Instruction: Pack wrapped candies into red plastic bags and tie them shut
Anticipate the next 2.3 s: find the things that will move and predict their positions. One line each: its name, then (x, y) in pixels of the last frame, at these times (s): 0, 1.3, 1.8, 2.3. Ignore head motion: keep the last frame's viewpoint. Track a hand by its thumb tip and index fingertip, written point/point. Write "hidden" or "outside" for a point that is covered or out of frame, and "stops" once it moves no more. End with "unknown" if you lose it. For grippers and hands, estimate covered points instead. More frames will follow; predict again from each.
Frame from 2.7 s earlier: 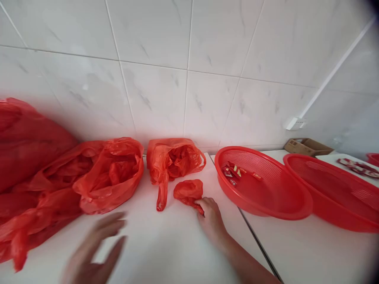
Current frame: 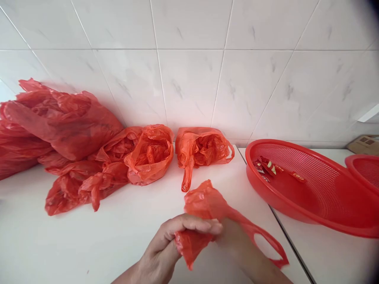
left hand: (183, 234)/(202, 227) (193, 218)/(196, 214) unknown

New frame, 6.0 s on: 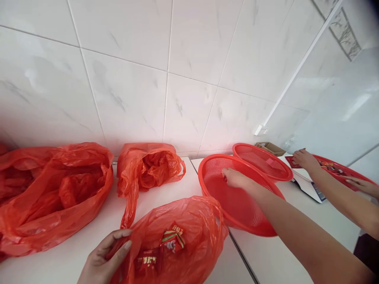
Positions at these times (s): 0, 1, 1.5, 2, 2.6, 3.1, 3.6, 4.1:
red plastic bag: (175, 241) (170, 260) (167, 263) outside outside (153, 269) (158, 263) (158, 258)
bunch of red and gold wrapped candies: (169, 243) (169, 243) (166, 252) outside hidden hidden hidden hidden
left hand: (134, 241)/(131, 233) (125, 245)/(127, 235) (107, 272)/(103, 247) (84, 271)/(66, 238) (143, 228)/(144, 206) (152, 227)/(153, 233) (138, 221)/(133, 235) (139, 229)/(140, 239)

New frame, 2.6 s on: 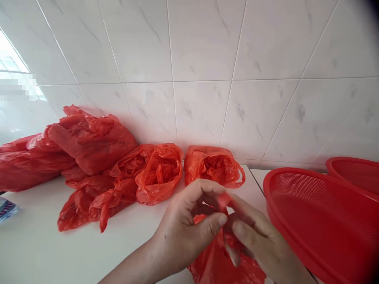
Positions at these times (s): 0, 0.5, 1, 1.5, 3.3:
red plastic bag: (222, 260) (228, 247) (231, 249) (228, 245) (216, 243)
left hand: (222, 212)/(224, 195) (221, 217)/(222, 222) (207, 208)/(204, 217) (207, 216)/(207, 224) (222, 277)/(210, 223)
right hand: (229, 212)/(215, 201) (228, 192)/(225, 216) (228, 225)/(225, 232) (228, 207)/(215, 202) (229, 246)/(215, 222)

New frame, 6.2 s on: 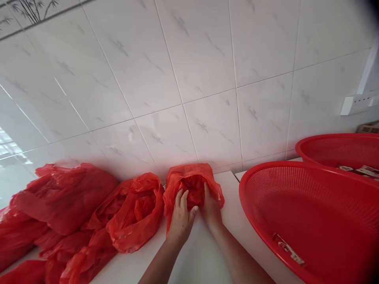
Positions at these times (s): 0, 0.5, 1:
red plastic bag: (194, 192) (207, 190) (189, 228)
left hand: (195, 206)/(188, 191) (191, 193)/(190, 185) (185, 234)/(183, 230)
right hand: (200, 198)/(203, 185) (214, 188)/(207, 192) (194, 205)/(191, 206)

